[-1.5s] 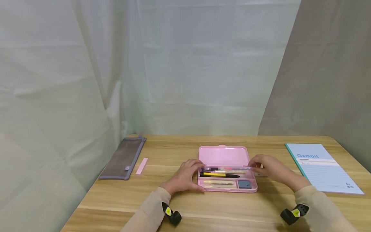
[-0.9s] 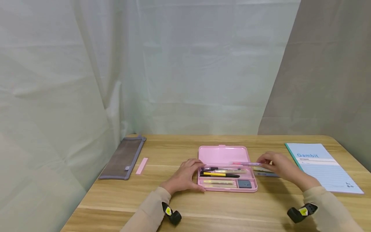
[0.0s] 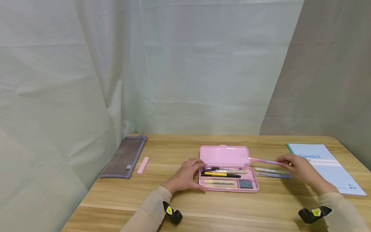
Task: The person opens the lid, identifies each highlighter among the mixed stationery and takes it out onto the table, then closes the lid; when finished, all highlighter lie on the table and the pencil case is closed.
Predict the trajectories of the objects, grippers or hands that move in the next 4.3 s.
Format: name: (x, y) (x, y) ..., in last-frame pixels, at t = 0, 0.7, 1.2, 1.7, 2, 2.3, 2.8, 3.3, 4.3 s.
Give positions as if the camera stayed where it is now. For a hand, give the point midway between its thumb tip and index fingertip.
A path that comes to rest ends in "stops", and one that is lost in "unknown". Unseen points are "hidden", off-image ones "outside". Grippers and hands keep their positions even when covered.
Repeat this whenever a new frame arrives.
pink highlighter: (265, 161) (270, 164) (270, 166) stops
right hand: (271, 164) (278, 168) (276, 169) (276, 169) (275, 167) (275, 164) (269, 158) (259, 161) (240, 173)

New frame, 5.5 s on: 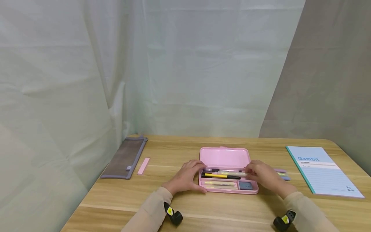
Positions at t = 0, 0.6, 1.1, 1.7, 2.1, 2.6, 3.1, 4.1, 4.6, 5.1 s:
pale yellow highlighter: (232, 173) (239, 170) (252, 169) (263, 171) (273, 176) (275, 181) (274, 182) (277, 183) stops
right hand: (240, 176) (247, 172) (258, 172) (273, 175) (284, 180) (283, 183) (284, 187) (283, 179) (273, 172) (258, 170)

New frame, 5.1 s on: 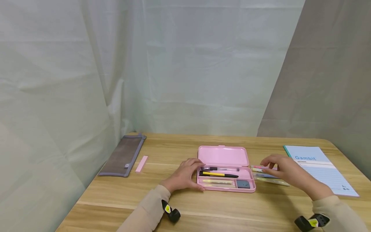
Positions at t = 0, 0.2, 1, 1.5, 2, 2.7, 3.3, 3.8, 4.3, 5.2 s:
pale yellow highlighter: (218, 181) (218, 181) (218, 181) (218, 181) (218, 181) (218, 182) (221, 184) (227, 179) (238, 176) (262, 179)
right hand: (256, 169) (251, 170) (232, 179) (226, 186) (224, 190) (225, 189) (225, 185) (232, 180) (245, 179) (271, 183)

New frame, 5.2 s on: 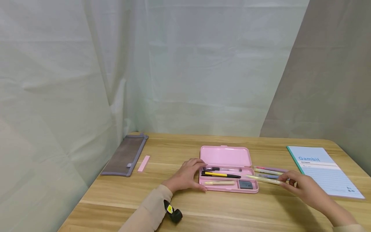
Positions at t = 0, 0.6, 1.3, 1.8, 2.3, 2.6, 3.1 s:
pale yellow highlighter: (264, 180) (275, 183) (275, 187) stops
right hand: (274, 184) (285, 189) (284, 192) (284, 193) (283, 188) (279, 181) (263, 172)

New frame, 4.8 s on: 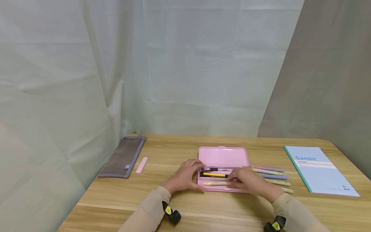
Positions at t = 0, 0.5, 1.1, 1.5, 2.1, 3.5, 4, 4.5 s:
pale yellow highlighter: (219, 184) (219, 185) (220, 185) (220, 184) (223, 181) (254, 179) (266, 183) (273, 189)
right hand: (223, 184) (222, 185) (222, 185) (222, 184) (228, 182) (262, 181) (274, 187) (283, 194)

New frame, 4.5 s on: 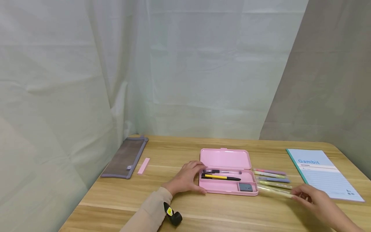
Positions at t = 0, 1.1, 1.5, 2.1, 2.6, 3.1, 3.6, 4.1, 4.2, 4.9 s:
left hand: (201, 180) (201, 180) (201, 180) (201, 180) (201, 178) (196, 164) (195, 159) stops
right hand: (285, 197) (286, 201) (286, 201) (288, 196) (278, 185) (264, 172) (250, 165) (243, 164) (244, 164) (246, 162)

